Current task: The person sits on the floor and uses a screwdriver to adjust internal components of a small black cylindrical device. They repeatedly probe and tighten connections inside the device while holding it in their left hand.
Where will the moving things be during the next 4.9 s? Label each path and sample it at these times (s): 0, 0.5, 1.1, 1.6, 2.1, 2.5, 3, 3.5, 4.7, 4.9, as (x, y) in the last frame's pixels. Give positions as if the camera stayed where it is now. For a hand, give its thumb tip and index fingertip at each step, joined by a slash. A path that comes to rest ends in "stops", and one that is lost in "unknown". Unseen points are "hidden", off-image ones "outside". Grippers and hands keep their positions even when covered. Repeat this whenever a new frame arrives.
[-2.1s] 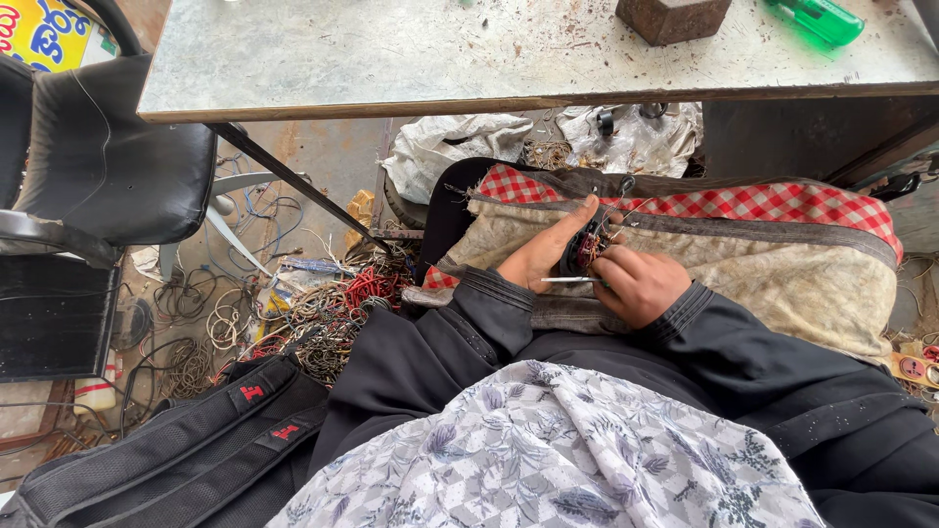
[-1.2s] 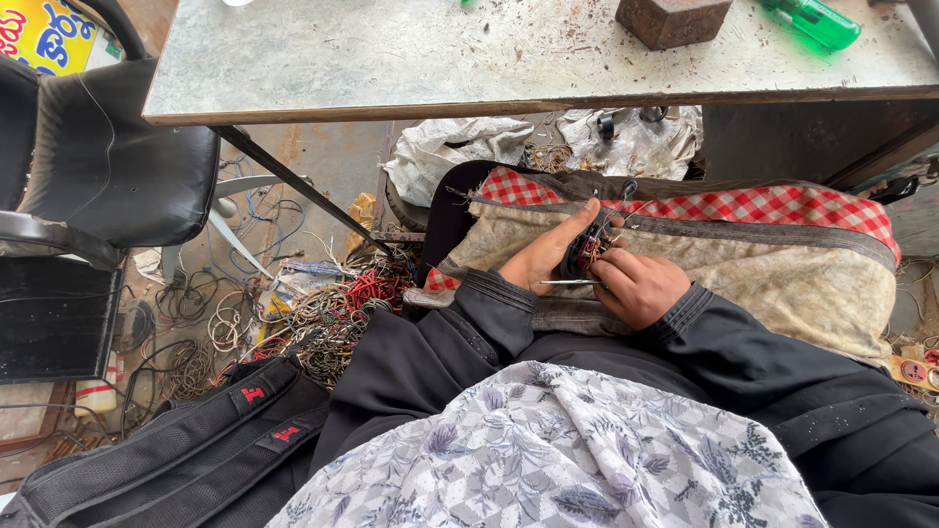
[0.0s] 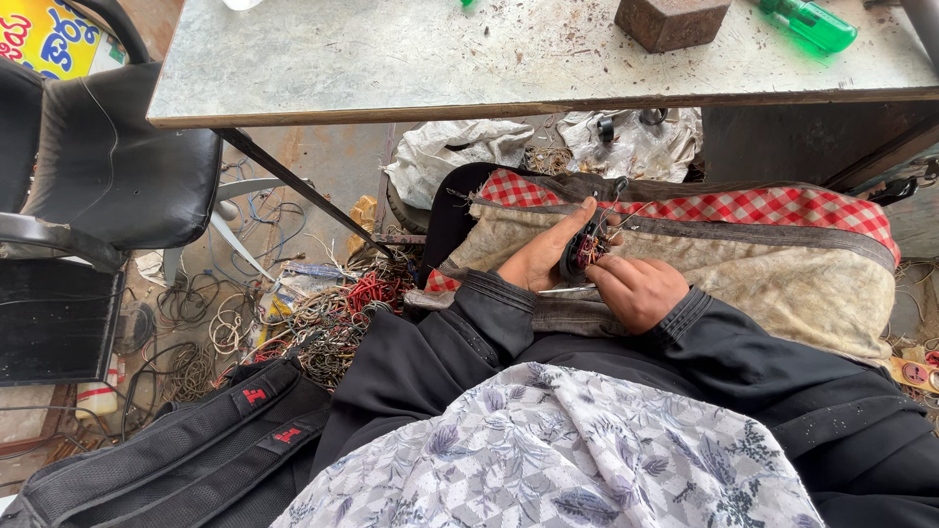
black cylindrical device with wires: (582, 249) (583, 246) (582, 249) (579, 248) (586, 251) (591, 250) (559, 227) (552, 225) (560, 220) (566, 222)
green-handled screwdriver: (593, 286) (596, 284) (595, 281) (593, 279) (616, 255) (602, 270) (609, 266) (609, 274) (613, 266) (618, 275)
left hand: (584, 198)/(618, 222) (582, 198)/(616, 221) (581, 199)/(616, 222) (576, 197)/(612, 215) (590, 205)/(621, 222) (596, 208)/(625, 221) (542, 179)/(593, 175) (535, 184)/(582, 170) (567, 201)/(591, 182) (570, 205)/(596, 189)
right hand: (604, 287)/(592, 267) (597, 288)/(592, 263) (600, 281)/(592, 265) (596, 286)/(590, 264) (605, 259)/(610, 243) (609, 267)/(607, 249) (610, 276)/(597, 262) (620, 271)/(592, 274) (621, 287)/(614, 260) (623, 277)/(597, 275)

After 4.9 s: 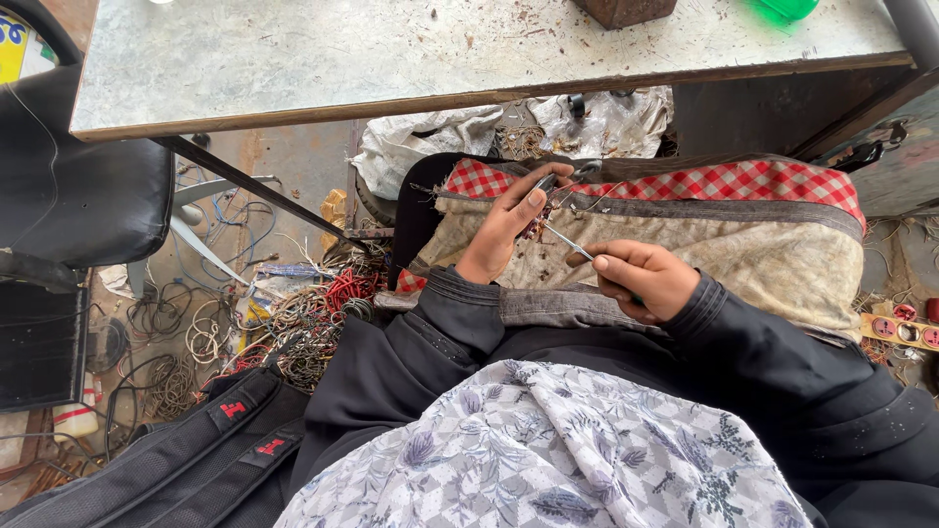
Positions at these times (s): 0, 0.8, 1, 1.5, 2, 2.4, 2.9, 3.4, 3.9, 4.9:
black cylindrical device with wires: (536, 210) (543, 218) (543, 219) (543, 220) (539, 217) (540, 216) (546, 219) (548, 223) (568, 228) (576, 230)
green-handled screwdriver: (593, 260) (595, 260) (590, 250) (602, 253) (609, 244) (606, 242) (612, 241) (616, 237) (610, 251) (610, 262)
left hand: (538, 192)/(565, 173) (552, 198)/(572, 179) (550, 192)/(573, 180) (549, 190)/(571, 181) (543, 182)/(572, 178) (544, 181)/(570, 176) (546, 186)/(575, 179) (553, 190)/(581, 184) (575, 204)/(595, 195) (586, 214)/(601, 203)
right hand: (597, 262)/(572, 261) (597, 272)/(580, 249) (598, 272)/(575, 237) (607, 264)/(597, 241) (607, 257)/(620, 241) (618, 261)/(610, 237) (616, 257)/(617, 238) (629, 246)/(623, 230) (595, 252)/(591, 232) (593, 261)/(590, 245)

